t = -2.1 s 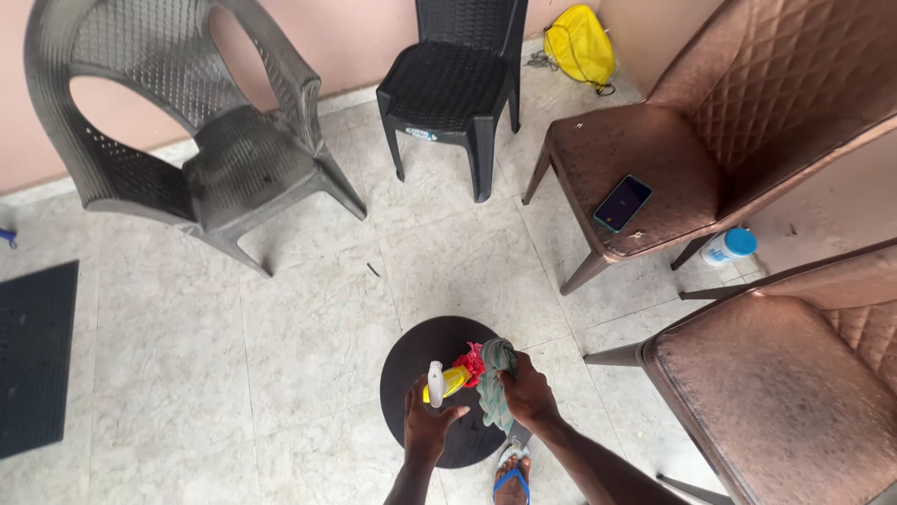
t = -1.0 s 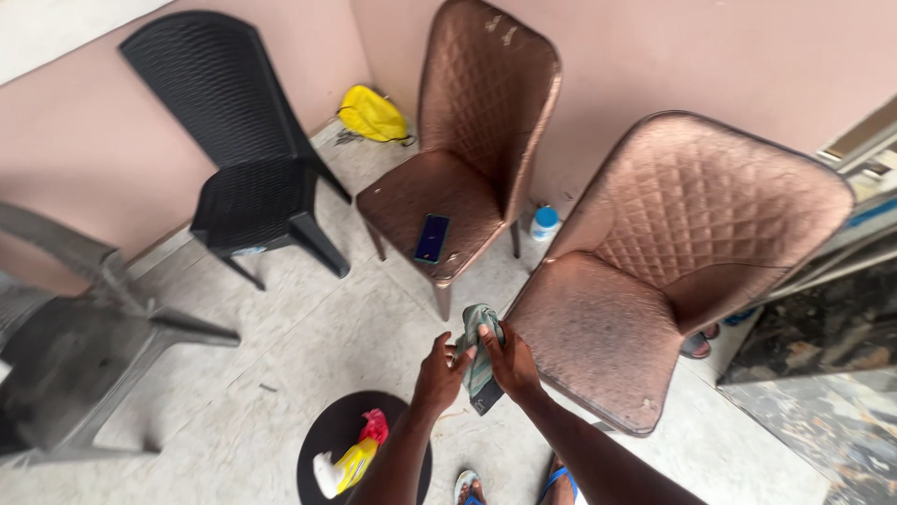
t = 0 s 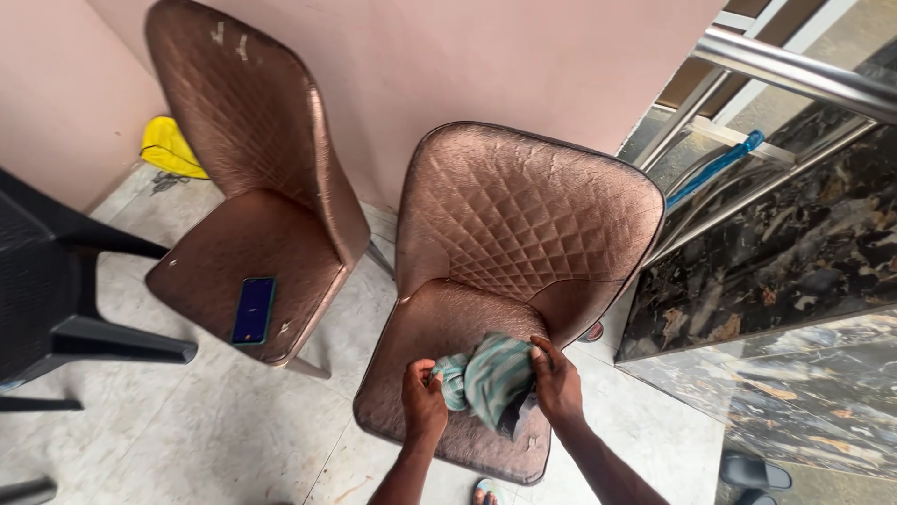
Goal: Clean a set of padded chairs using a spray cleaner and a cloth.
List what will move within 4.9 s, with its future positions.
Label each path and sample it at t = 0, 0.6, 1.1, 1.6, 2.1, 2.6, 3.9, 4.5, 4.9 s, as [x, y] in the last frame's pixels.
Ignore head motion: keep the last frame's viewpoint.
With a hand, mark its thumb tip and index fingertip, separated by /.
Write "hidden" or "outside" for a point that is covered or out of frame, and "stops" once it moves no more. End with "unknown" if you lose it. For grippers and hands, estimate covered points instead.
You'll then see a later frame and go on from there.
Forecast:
green striped cloth with grey waistband: [491, 380] [515, 362] [511, 358] [492, 321] [505, 336] [495, 322] [487, 320] [492, 325] [499, 329]
left hand: [439, 373]/[431, 363] [440, 369]/[414, 337] [438, 350]/[413, 318] [435, 347]/[413, 317] stops
right hand: [534, 349]/[532, 340] [506, 376]/[507, 368] [488, 339]/[516, 319] [471, 285]/[512, 289] [493, 316]/[512, 299] [472, 298]/[498, 282] [466, 300]/[483, 284] [473, 298]/[490, 284] [485, 301]/[506, 290]

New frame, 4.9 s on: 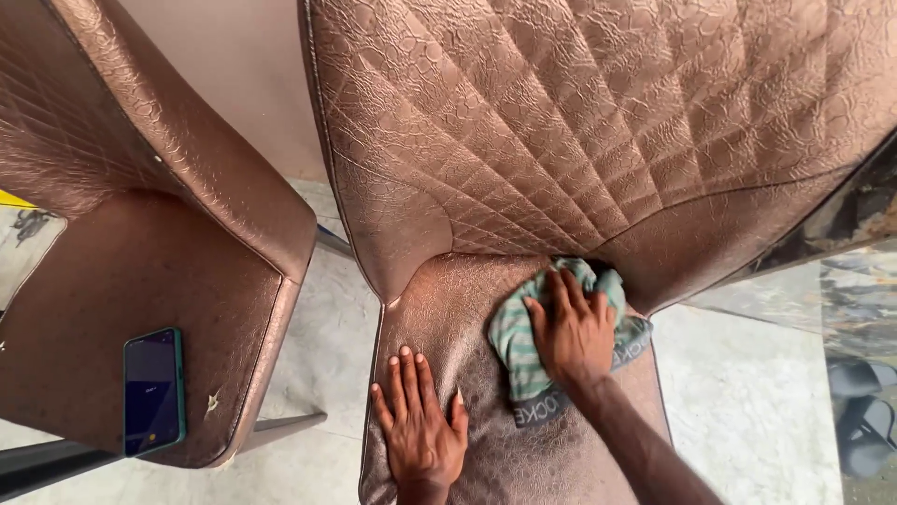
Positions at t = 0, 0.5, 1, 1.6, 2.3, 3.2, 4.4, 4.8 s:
green striped cloth with grey waistband: [563, 337] [546, 334] [535, 310] [519, 308] [544, 313] [502, 302] [460, 321] [459, 322]
left hand: [457, 395]/[414, 354] [457, 394]/[412, 353] [457, 396]/[412, 355] [455, 394]/[411, 356] [451, 394]/[407, 356] [455, 396]/[409, 358] [446, 408]/[396, 376] [386, 434]/[358, 446]
right hand: [529, 298]/[554, 267] [532, 307]/[557, 279] [481, 291]/[508, 261] [466, 294]/[485, 263] [492, 311]/[514, 270] [437, 306]/[451, 262] [400, 343]/[407, 294] [398, 343]/[405, 295]

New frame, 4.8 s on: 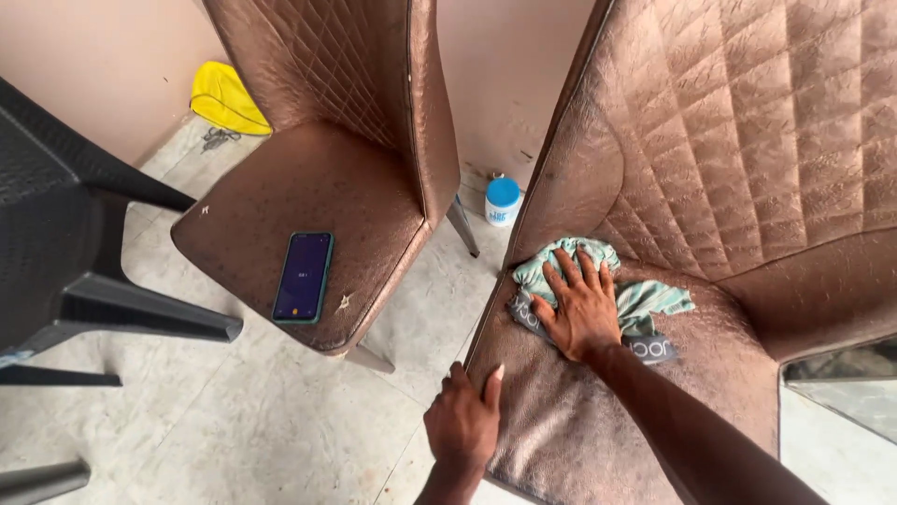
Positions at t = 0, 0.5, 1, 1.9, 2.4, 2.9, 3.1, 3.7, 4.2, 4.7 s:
green striped cloth with grey waistband: [596, 297] [559, 333] [542, 334] [536, 317] [542, 332] [587, 354] [637, 326] [637, 322] [650, 335] [624, 326]
left hand: [498, 373]/[464, 377] [479, 376]/[467, 359] [476, 374]/[468, 376] [475, 376]/[469, 376] [472, 375]/[462, 377] [468, 373]/[457, 358] [474, 376]/[465, 367] [473, 373]/[465, 361] stops
right hand: [532, 297]/[548, 260] [496, 352]/[500, 308] [477, 339]/[482, 305] [470, 327]/[485, 311] [492, 350]/[497, 315] [539, 380]/[537, 329] [580, 321]/[596, 276] [588, 315]/[611, 279] [600, 330]/[619, 294] [567, 309]/[589, 278]

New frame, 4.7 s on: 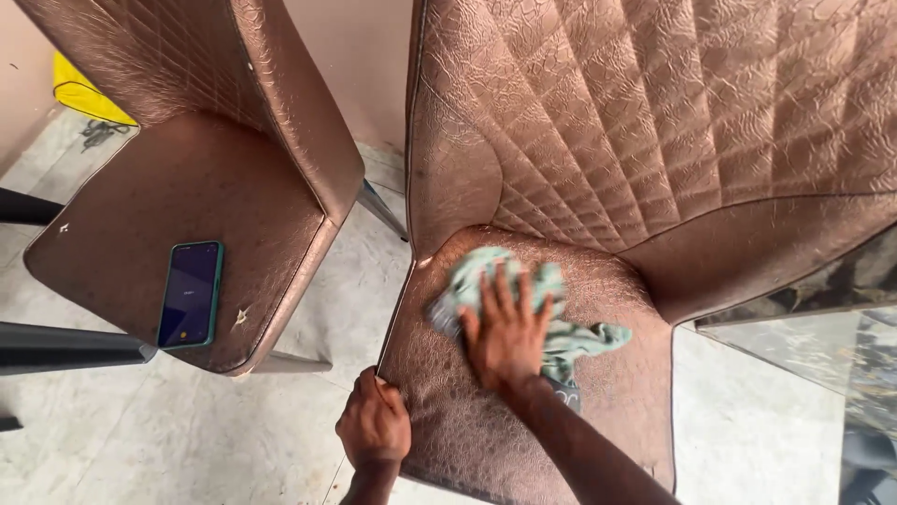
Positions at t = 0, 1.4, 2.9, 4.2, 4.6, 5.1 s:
green striped cloth with grey waistband: [521, 318] [418, 437] [478, 477] [555, 427] [557, 351] [575, 303]
left hand: [382, 382]/[375, 375] [304, 419]/[327, 407] [368, 415]/[373, 411] [462, 334]/[449, 300] [471, 329]/[455, 296] [482, 327]/[452, 289]
right hand: [465, 310]/[486, 274] outside/[340, 457] outside/[420, 431] [486, 419]/[516, 367] [501, 341]/[514, 298] [533, 294]/[533, 262]

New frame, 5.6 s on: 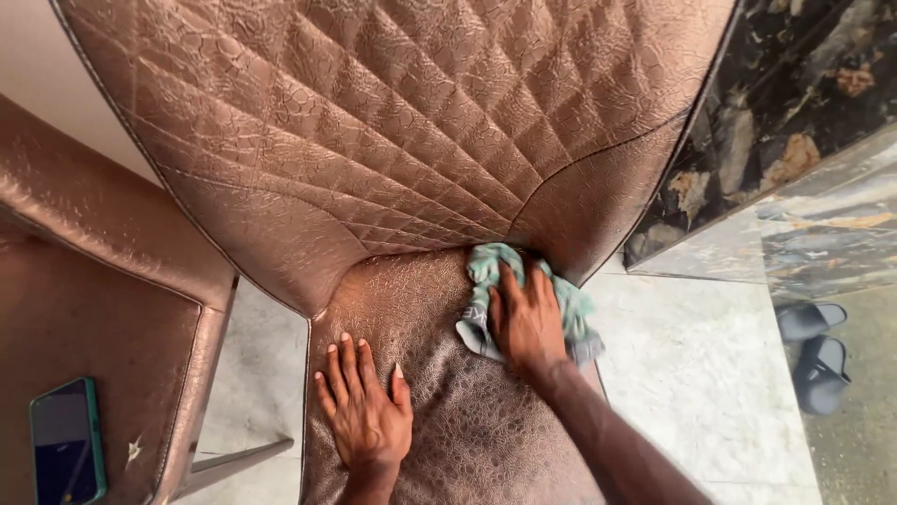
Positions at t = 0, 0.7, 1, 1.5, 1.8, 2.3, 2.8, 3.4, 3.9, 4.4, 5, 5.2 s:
green striped cloth with grey waistband: [526, 306] [538, 323] [545, 371] [523, 348] [550, 407] [553, 338] [573, 391] [578, 424] [579, 388] [596, 448] [574, 456] [563, 409]
left hand: [397, 370]/[357, 342] [399, 378]/[361, 349] [401, 376]/[362, 351] [411, 353]/[359, 347] [434, 361]/[378, 338] [443, 365]/[392, 330] [442, 364]/[397, 330] [443, 365]/[398, 330] [447, 369]/[403, 337] [448, 365]/[403, 333] [442, 367]/[396, 338] [411, 416]/[366, 379]
right hand: [490, 294]/[502, 262] [491, 317]/[506, 277] [492, 363]/[520, 321] [465, 350]/[483, 303] [492, 402]/[511, 350] [543, 308]/[583, 298] [559, 364]/[599, 359] [590, 398]/[598, 392] [589, 358]/[597, 352] [583, 442]/[636, 425] [522, 467]/[540, 392] [517, 406]/[542, 343]

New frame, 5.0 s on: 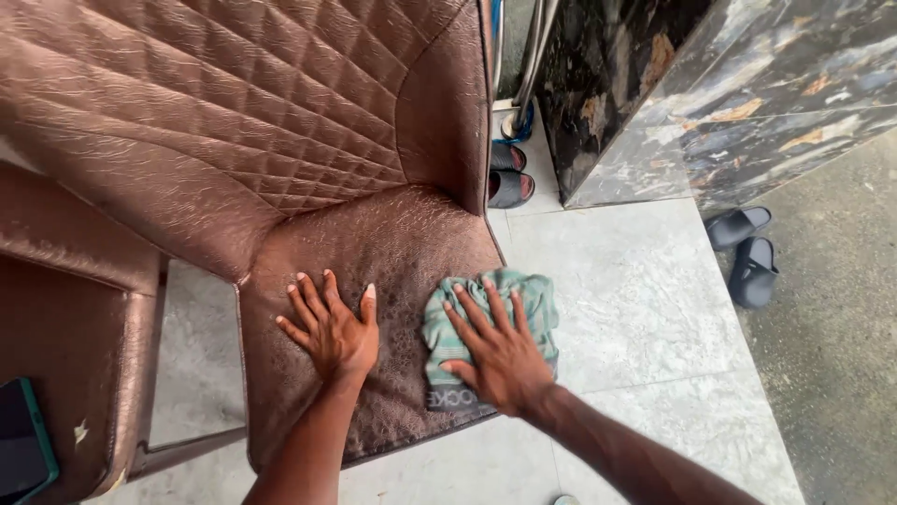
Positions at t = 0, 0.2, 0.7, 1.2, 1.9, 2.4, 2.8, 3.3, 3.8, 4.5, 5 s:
green striped cloth with grey waistband: [489, 337] [476, 300] [469, 340] [409, 273] [386, 250] [425, 229] [441, 264] [408, 311] [405, 271] [412, 312] [483, 331]
left hand: [369, 289]/[323, 272] [343, 335]/[296, 310] [328, 355]/[285, 326] [325, 362]/[288, 326] [322, 362]/[287, 329] [323, 362]/[291, 331] [323, 363]/[287, 330] [322, 364]/[288, 332] [321, 358]/[289, 324] stops
right hand: [443, 354]/[454, 289] [432, 302]/[454, 248] [425, 376]/[416, 313] [343, 292]/[357, 236] [316, 264]/[337, 210] [383, 248]/[385, 196] [382, 250]/[426, 213] [352, 359]/[350, 296] [342, 292]/[360, 235] [349, 341]/[358, 281] [452, 358]/[448, 300]

